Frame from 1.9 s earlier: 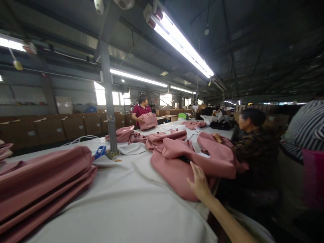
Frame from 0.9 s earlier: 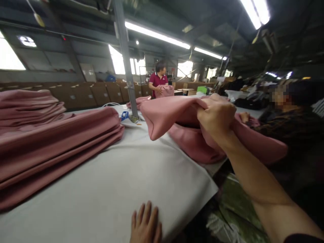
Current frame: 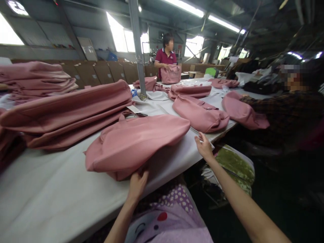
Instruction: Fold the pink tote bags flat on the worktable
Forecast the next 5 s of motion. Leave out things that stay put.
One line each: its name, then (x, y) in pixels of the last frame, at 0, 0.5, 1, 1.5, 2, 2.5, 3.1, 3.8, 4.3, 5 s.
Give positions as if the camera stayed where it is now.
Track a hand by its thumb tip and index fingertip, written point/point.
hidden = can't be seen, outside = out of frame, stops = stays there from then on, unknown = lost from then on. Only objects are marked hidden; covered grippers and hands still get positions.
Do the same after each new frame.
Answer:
pink tote bag: (134, 143) (140, 141) (141, 143) (134, 144) (131, 159) (136, 155) (127, 155) (126, 150) (123, 150) (119, 154)
left hand: (148, 169)/(149, 164) (108, 178)/(103, 175) (95, 176)/(100, 172) (65, 181)/(66, 184) (55, 207)/(59, 218) (47, 213)/(23, 223) (127, 198)/(120, 164) (108, 168)/(103, 169) (91, 200)/(81, 168) (57, 186)/(19, 184)
right hand: (195, 136)/(198, 132) (192, 121)/(184, 123) (190, 139)/(181, 135) (178, 129)/(178, 135) (179, 143)/(181, 146) (177, 137)/(178, 139) (162, 161)/(158, 145) (161, 145)/(159, 146) (146, 154)/(140, 140) (139, 150)/(141, 140)

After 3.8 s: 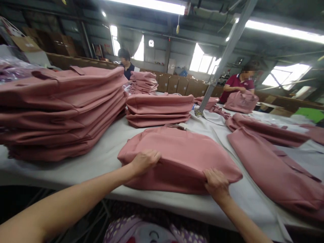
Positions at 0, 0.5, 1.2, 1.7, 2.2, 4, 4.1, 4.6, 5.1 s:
pink tote bag: (178, 159) (176, 158) (175, 160) (176, 156) (172, 157) (170, 150) (172, 150) (166, 152) (159, 158)
left hand: (159, 163)/(156, 162) (140, 179)/(146, 151) (133, 154)/(123, 140) (139, 169)/(117, 154) (114, 167)/(116, 168) (206, 151)/(214, 149) (204, 151)/(216, 148) (203, 181)/(217, 177) (176, 179)/(188, 178)
right hand: (209, 176)/(206, 176) (191, 174)/(190, 156) (185, 165)/(189, 157) (153, 160)/(155, 141) (165, 176)/(154, 167) (220, 174)/(214, 173) (220, 176)/(216, 179) (223, 193)/(241, 182) (219, 195)/(212, 186)

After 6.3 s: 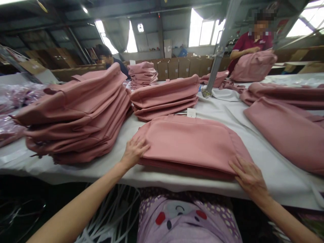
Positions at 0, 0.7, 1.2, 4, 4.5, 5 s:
pink tote bag: (188, 145) (188, 147) (189, 151) (214, 136) (195, 149) (193, 150)
left hand: (143, 152)/(150, 147) (143, 152)/(140, 148) (135, 152)/(135, 152) unknown
right hand: (235, 172)/(229, 162) (221, 170)/(218, 155) (162, 166)/(149, 154) (210, 161)/(213, 148) (211, 163)/(216, 150) (214, 165)/(215, 154)

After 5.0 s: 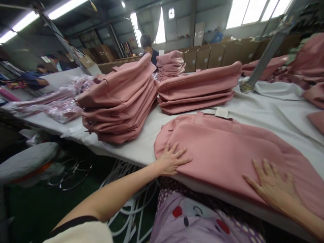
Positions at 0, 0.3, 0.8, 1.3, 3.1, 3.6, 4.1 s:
pink tote bag: (223, 154) (222, 155) (222, 159) (227, 164) (222, 146) (219, 140) (215, 135)
left hand: (180, 174)/(192, 159) (184, 169)/(188, 153) (171, 149)/(161, 136) (210, 196)/(217, 175) unknown
right hand: (250, 178)/(251, 164) (249, 177)/(253, 162) (247, 182)/(253, 167) (248, 195)/(252, 173) (276, 178)/(278, 160) unknown

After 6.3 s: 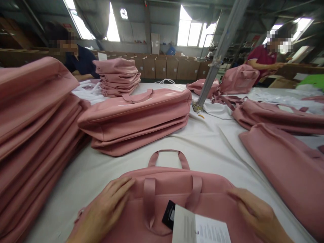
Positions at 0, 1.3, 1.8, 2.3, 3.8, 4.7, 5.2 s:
pink tote bag: (170, 216) (170, 206) (169, 203) (166, 224) (165, 218) (173, 241) (177, 220)
left hand: (126, 201)/(137, 185) (150, 183)/(157, 189) (133, 172)/(137, 181) unknown

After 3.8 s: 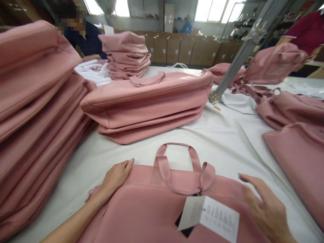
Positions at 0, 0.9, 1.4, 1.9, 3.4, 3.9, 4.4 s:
pink tote bag: (170, 213) (177, 240) (183, 219) (176, 202) (145, 206) (158, 205) (170, 204)
left hand: (133, 160)/(131, 168) (132, 161)/(131, 168) (132, 161)/(131, 168) (182, 162)/(179, 160) (196, 222)/(189, 213) unknown
right hand: (239, 186)/(237, 175) (183, 222)/(179, 214) outside/(174, 242) (181, 203)/(172, 190) (184, 191)/(177, 183) unknown

